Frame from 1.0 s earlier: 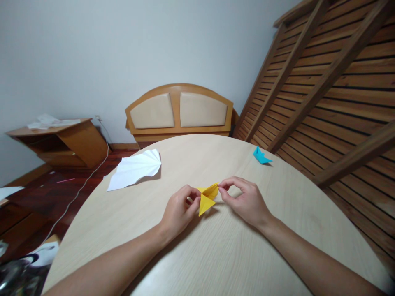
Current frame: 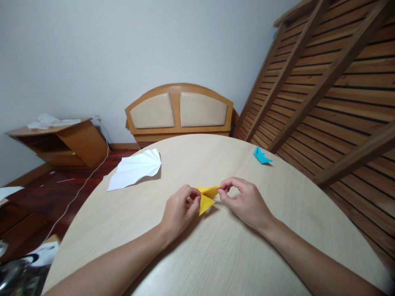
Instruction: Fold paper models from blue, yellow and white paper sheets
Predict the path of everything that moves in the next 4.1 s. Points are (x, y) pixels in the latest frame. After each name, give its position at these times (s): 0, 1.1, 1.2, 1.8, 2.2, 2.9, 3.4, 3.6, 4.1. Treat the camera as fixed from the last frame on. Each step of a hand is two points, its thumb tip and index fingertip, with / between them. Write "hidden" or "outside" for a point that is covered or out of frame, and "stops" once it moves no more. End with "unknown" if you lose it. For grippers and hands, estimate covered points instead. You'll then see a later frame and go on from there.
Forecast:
yellow origami crane: (207, 198) (206, 197) (206, 197) (206, 196) (206, 197) (206, 198) (207, 200) (206, 203) (206, 211)
left hand: (197, 198)/(199, 198) (197, 195)/(200, 196) (197, 195)/(200, 196) (197, 195)/(201, 196) (197, 195)/(201, 197) (198, 199)/(200, 199) (199, 202)/(200, 194) (208, 201)/(210, 201) (209, 202)/(212, 202)
right hand: (220, 190)/(220, 192) (216, 189)/(215, 192) (216, 188)/(213, 192) (218, 187)/(218, 186) (220, 186)/(218, 182) (218, 190)/(217, 192) (216, 193)/(216, 197) (211, 199)/(210, 199) (212, 199)/(209, 202)

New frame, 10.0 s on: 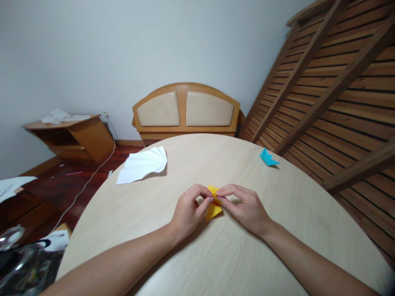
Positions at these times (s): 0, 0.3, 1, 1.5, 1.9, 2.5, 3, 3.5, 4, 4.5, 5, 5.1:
left hand: (211, 197)/(213, 199) (213, 198)/(213, 201) (213, 198)/(214, 188) (213, 195)/(214, 199) (214, 194)/(212, 197) (212, 192)/(214, 193) (211, 192)/(210, 193) (214, 194)/(212, 197) (214, 193)/(213, 197) stops
right hand: (219, 197)/(218, 199) (220, 197)/(217, 199) (220, 199)/(214, 198) (216, 200)/(214, 199) (217, 200)/(214, 197) (215, 198)/(214, 193) (215, 200)/(214, 196) (216, 200)/(215, 195) (216, 199)/(216, 195) (216, 196)/(218, 190) (217, 196)/(219, 185) (217, 195)/(219, 184)

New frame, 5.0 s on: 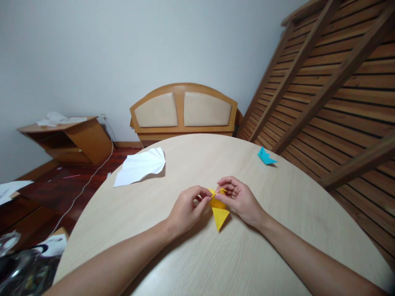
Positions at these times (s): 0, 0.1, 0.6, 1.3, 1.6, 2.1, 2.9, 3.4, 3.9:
yellow origami crane: (218, 208) (219, 208) (218, 209) (217, 212) (218, 216) (220, 215) (214, 204) (215, 193) (208, 184)
left hand: (209, 197)/(212, 200) (209, 197)/(213, 199) (205, 199)/(207, 202) (209, 198)/(209, 202) (209, 200)/(211, 204) (209, 201)/(210, 204) (205, 193)/(207, 197) (208, 198)/(207, 185) (210, 192)/(202, 185)
right hand: (215, 196)/(217, 185) (215, 195)/(217, 184) (213, 197)/(216, 184) (212, 200)/(213, 188) (212, 200)/(211, 189) (213, 198)/(210, 188) (216, 189)/(216, 179) (221, 184)/(224, 182) (210, 199)/(214, 183)

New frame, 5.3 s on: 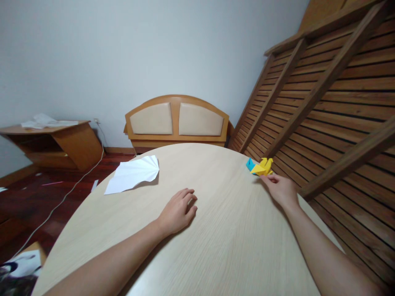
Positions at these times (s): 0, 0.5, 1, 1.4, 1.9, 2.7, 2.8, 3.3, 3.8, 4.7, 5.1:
yellow origami crane: (264, 167) (262, 177) stops
creased white paper sheet: (134, 174) (134, 174) (134, 174) (134, 174) (139, 175) (202, 218) (202, 217) (203, 214) (198, 207) (193, 194) (191, 191)
left hand: (195, 207)/(197, 201) (194, 207)/(197, 202) (194, 206)/(197, 202) (188, 201)/(190, 193) (156, 183)/(159, 183) (202, 222)/(199, 197) (202, 221)/(201, 197) (198, 213)/(197, 193) (192, 200)/(190, 185) (191, 206)/(196, 192) (195, 214)/(197, 207)
right hand: (261, 174)/(262, 179) (261, 184)/(264, 185) (261, 187)/(270, 190) (218, 193)/(218, 187) (214, 199)/(211, 191) (209, 205)/(206, 192) (204, 207)/(199, 193) (207, 197)/(214, 182) (195, 215)/(197, 191) (203, 237)/(196, 200) (209, 212)/(201, 203)

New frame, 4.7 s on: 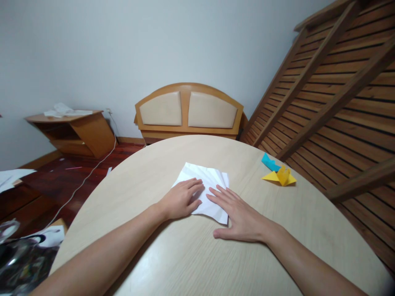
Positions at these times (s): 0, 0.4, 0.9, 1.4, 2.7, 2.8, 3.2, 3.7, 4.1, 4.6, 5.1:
creased white paper sheet: (204, 191) (202, 187) (201, 183) (203, 182) (210, 189) (210, 190) (210, 189) (211, 189) stops
left hand: (201, 202)/(206, 188) (205, 212)/(207, 204) (200, 202)/(205, 187) (200, 204)/(210, 196) (205, 207)/(204, 191) (206, 208)/(205, 190) (208, 211)/(208, 192) (207, 213)/(210, 194) (206, 218)/(213, 197) (208, 218)/(217, 196) (210, 217)/(217, 200)
right hand: (214, 237)/(206, 196) (220, 210)/(211, 199) (220, 193)/(218, 192) (216, 206)/(209, 199) (229, 227)/(213, 207) (230, 226)/(213, 209) (247, 212)/(219, 194) (230, 208)/(223, 208) (225, 206)/(223, 205) (220, 197)/(217, 189) (217, 207)/(210, 195)

